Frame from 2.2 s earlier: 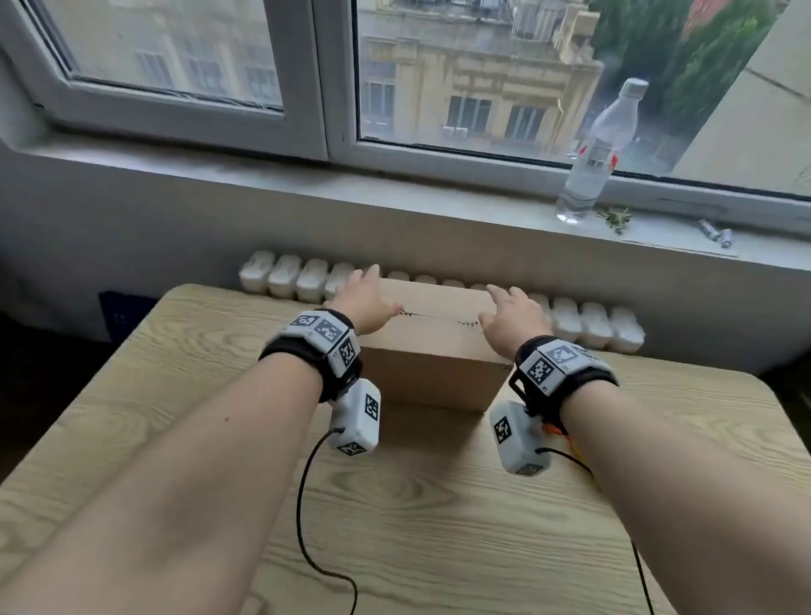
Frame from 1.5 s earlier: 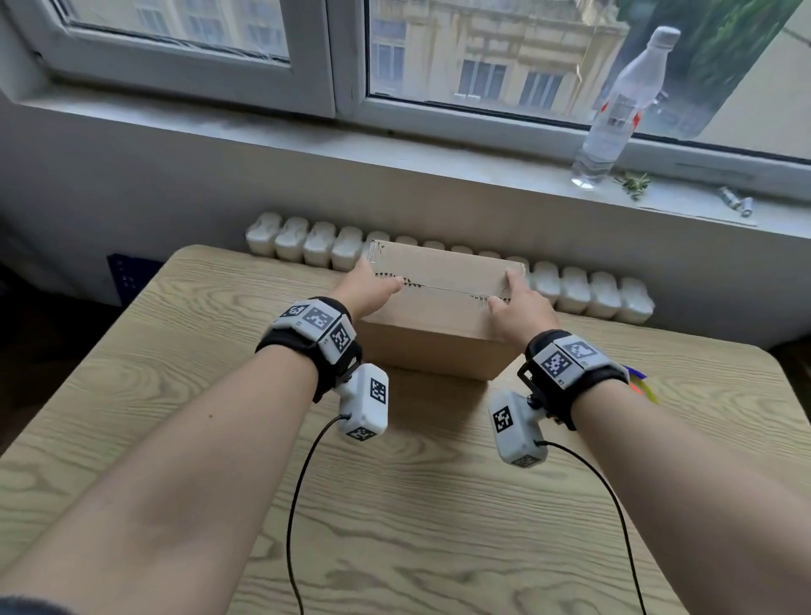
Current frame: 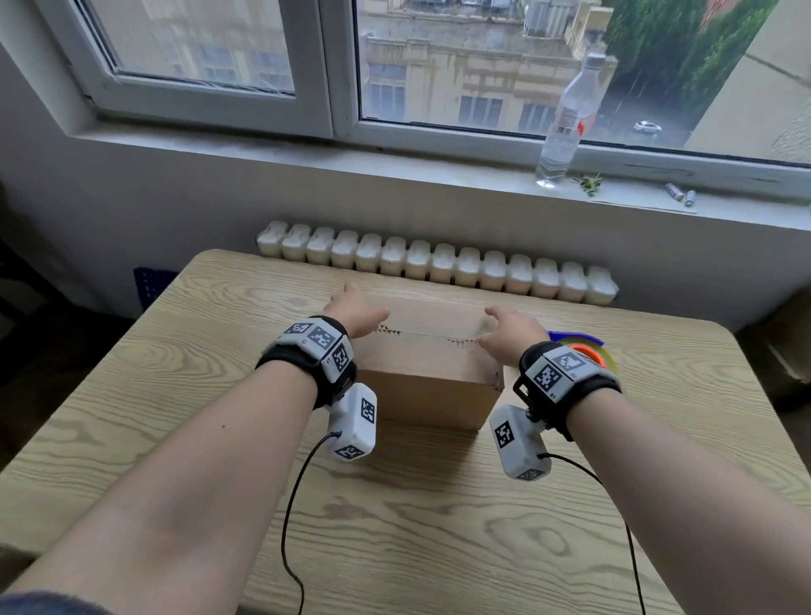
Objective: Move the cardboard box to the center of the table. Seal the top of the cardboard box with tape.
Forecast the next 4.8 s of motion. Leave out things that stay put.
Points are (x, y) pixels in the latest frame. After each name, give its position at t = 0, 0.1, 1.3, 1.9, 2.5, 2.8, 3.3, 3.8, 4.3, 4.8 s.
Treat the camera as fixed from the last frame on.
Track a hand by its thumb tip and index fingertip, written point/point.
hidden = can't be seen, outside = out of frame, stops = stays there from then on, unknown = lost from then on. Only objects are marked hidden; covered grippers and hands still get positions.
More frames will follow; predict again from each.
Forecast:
blue and orange tape dispenser: (583, 351) (583, 351) (573, 369) (594, 369) (607, 322) (552, 311) (470, 291) (415, 286) (415, 298) (413, 309)
left hand: (383, 310)/(346, 287) (408, 294)/(379, 267) (557, 351)/(550, 335) (564, 338)/(558, 331) (542, 281)/(537, 307) (485, 271)/(492, 291) (402, 271)/(406, 277) (342, 273)/(350, 273) (305, 306)/(300, 320) (321, 311)/(314, 325)
right hand: (488, 332)/(488, 305) (505, 323)/(501, 300) (589, 355)/(579, 339) (611, 357)/(607, 353) (634, 321)/(619, 296) (579, 310)/(563, 277) (497, 290)/(482, 260) (444, 286)/(423, 258) (444, 292)/(410, 262) (434, 300)/(403, 276)

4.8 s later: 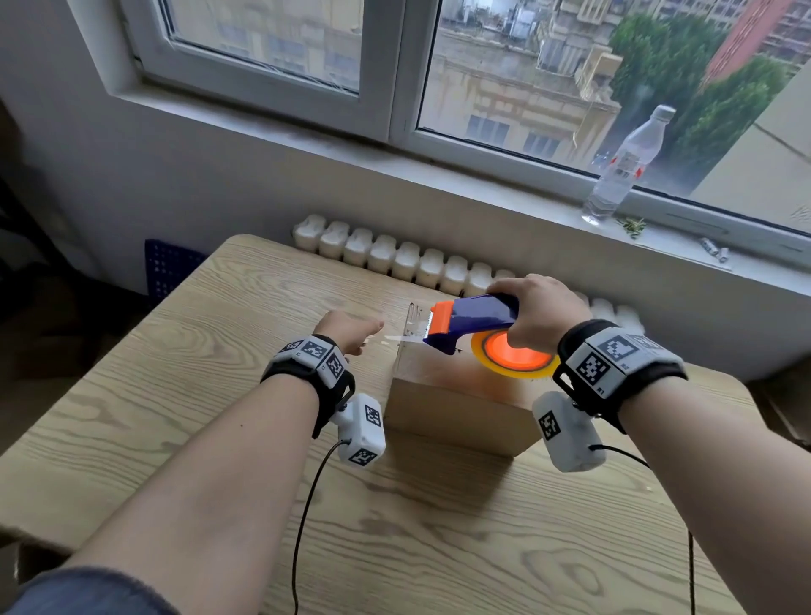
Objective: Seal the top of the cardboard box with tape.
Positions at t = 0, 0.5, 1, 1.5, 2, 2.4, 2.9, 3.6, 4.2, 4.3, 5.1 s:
blue and orange tape dispenser: (494, 332) (493, 335) (491, 336) (487, 337) (495, 336) (494, 335) (533, 346) (534, 350) (544, 348) (547, 349) (588, 367)
left hand: (383, 319)/(369, 331) (388, 325)/(376, 344) (397, 347)/(400, 351) (399, 343)/(391, 366) (441, 369)/(431, 304) (456, 373)/(426, 302) (456, 372)/(426, 303) (474, 368)/(454, 313) (495, 371)/(467, 313) (487, 370)/(466, 313) (481, 355)/(464, 312)
right hand: (517, 326)/(483, 297) (516, 329)/(482, 301) (514, 328)/(482, 306) (509, 328)/(479, 305) (519, 334)/(488, 307) (518, 336)/(488, 301) (570, 357)/(525, 306) (556, 342)/(516, 304) (571, 352)/(532, 306) (579, 356)/(536, 305) (619, 361)/(575, 319)

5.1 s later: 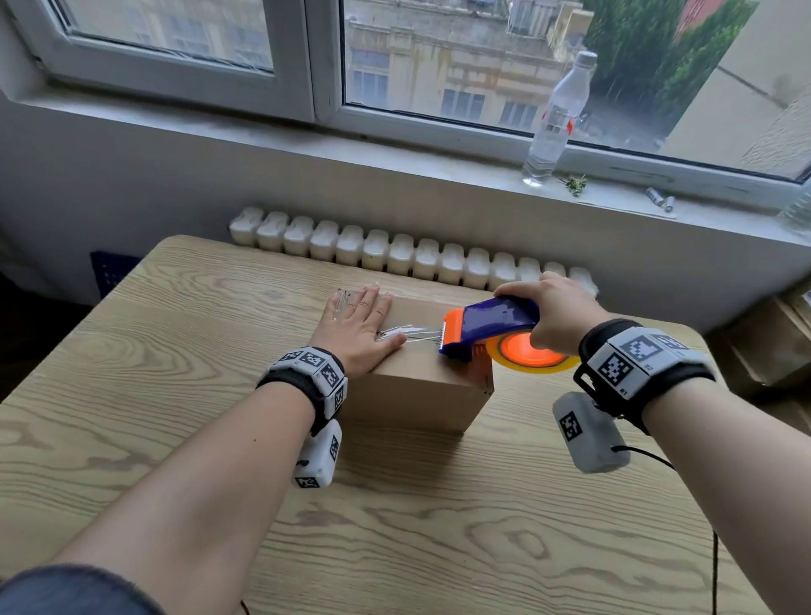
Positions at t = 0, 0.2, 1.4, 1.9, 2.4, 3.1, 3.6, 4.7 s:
blue and orange tape dispenser: (507, 334) (509, 333) (564, 343) (565, 348) (569, 356) (538, 356) (539, 363) (548, 419)
left hand: (403, 333)/(388, 291) (423, 330)/(411, 293) (462, 355)/(443, 303) (521, 366)/(506, 309) (512, 367)/(510, 317) (500, 347)/(492, 297) (500, 353)/(494, 296) (469, 327)/(431, 285)
right hand: (535, 324)/(492, 286) (537, 325)/(495, 287) (613, 343)/(564, 305) (611, 347)/(568, 310) (633, 367)/(592, 327) (572, 344)/(541, 328) (569, 352)/(538, 341) (510, 331)/(512, 334)

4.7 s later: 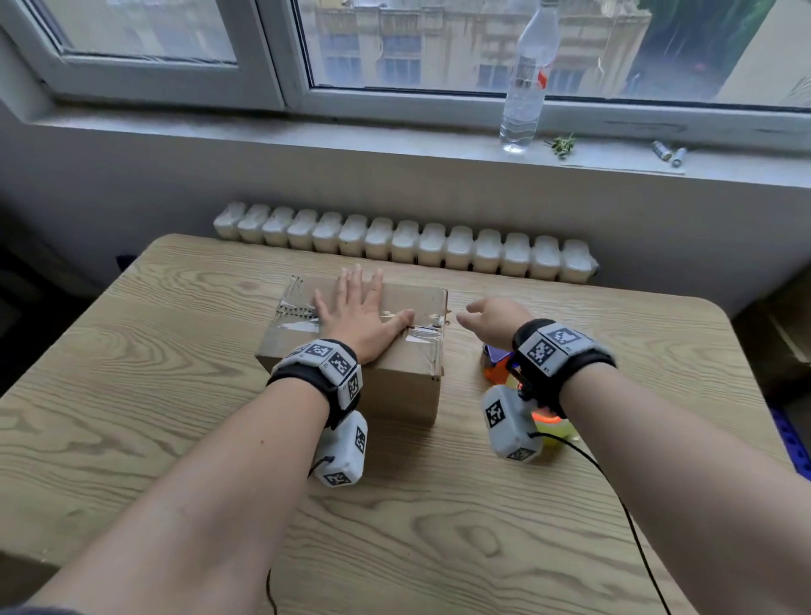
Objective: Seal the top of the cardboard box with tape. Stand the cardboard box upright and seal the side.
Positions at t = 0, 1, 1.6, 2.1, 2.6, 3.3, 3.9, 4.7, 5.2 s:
brown cardboard box: (359, 346) (362, 347) (352, 346) (348, 321) (357, 314) stops
blue and orange tape dispenser: (526, 396) (526, 396) (526, 396) (526, 396) (526, 396) (526, 396) (526, 396) (531, 389) (540, 350)
left hand: (411, 309)/(377, 267) (333, 325)/(308, 278) (297, 312)/(281, 288) (299, 323)/(298, 328) (320, 302)/(318, 270) (492, 334)/(505, 303) (501, 348)/(511, 331) (511, 343)/(491, 343) (493, 291)/(478, 312)
right hand: (457, 312)/(469, 316) (404, 321)/(431, 340) (411, 333)/(431, 335) (373, 319)/(394, 293) (400, 314)/(406, 283) (565, 345)/(552, 321) (557, 372)/(545, 351) (545, 371)/(543, 357) (563, 350)/(554, 323)

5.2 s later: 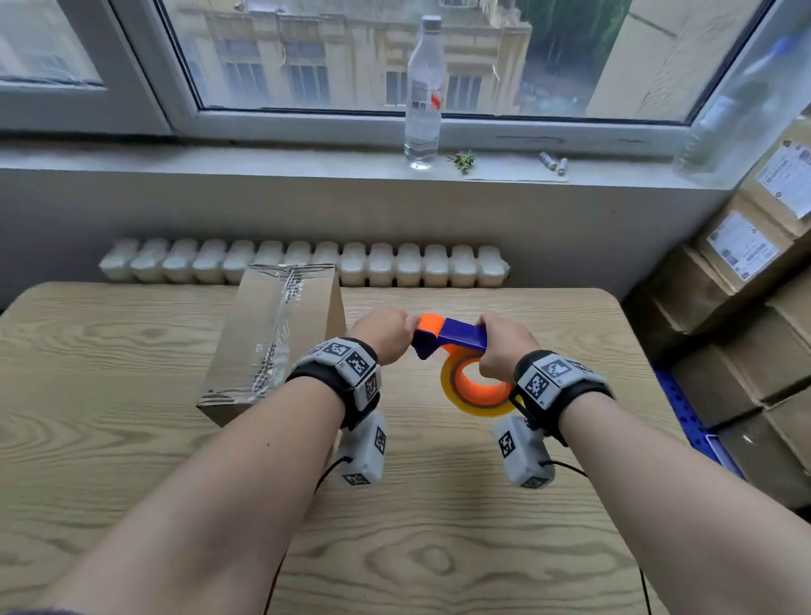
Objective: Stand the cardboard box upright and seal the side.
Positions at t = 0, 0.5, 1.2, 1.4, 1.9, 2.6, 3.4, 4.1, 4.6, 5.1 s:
blue and orange tape dispenser: (466, 360) (430, 353) (383, 345) (359, 334) (327, 344) (298, 377) (304, 378) (298, 381) (298, 379) (296, 374)
left hand: (413, 313)/(403, 334) (350, 327)/(348, 346) (286, 333)/(278, 340) (260, 333)/(235, 339) (171, 356)/(153, 371) (177, 378)/(169, 396) (199, 379)/(202, 409) (189, 413)/(208, 421) (236, 389)/(222, 409) (228, 386)/(206, 415)
right hand: (485, 360)/(475, 335) (449, 361)/(433, 323) (397, 360)/(376, 317) (371, 355)/(353, 303) (327, 365)/(281, 296) (250, 398)/(221, 338) (259, 393)/(230, 346) (255, 394)/(225, 348) (252, 401)/(242, 352) (263, 397)/(246, 349)

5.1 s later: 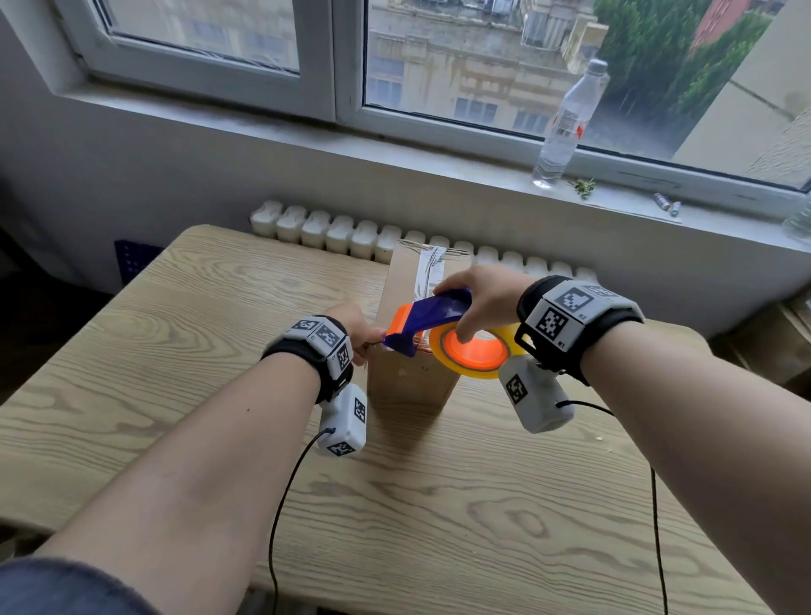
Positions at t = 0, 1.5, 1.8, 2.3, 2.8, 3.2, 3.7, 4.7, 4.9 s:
brown cardboard box: (416, 330) (425, 326) (425, 327) (426, 328) (430, 330) (433, 332) stops
blue and orange tape dispenser: (454, 331) (507, 346) (508, 349) (510, 351) (563, 360) (574, 376) (563, 377) (563, 388) (564, 391)
left hand: (390, 330)/(372, 349) (426, 345)/(393, 313) (445, 339)/(376, 295) (448, 335)/(380, 292) (450, 338)/(385, 293) (451, 340)/(386, 293) (478, 341)/(458, 301) (486, 346)/(472, 300) (485, 347)/(471, 300)
right hand: (457, 335)/(435, 298) (529, 350)/(473, 311) (531, 353)/(474, 312) (537, 359)/(480, 313) (597, 368)/(531, 319) (609, 389)/(540, 339) (594, 390)/(538, 346) (606, 415)/(564, 358) (606, 421)/(563, 362)

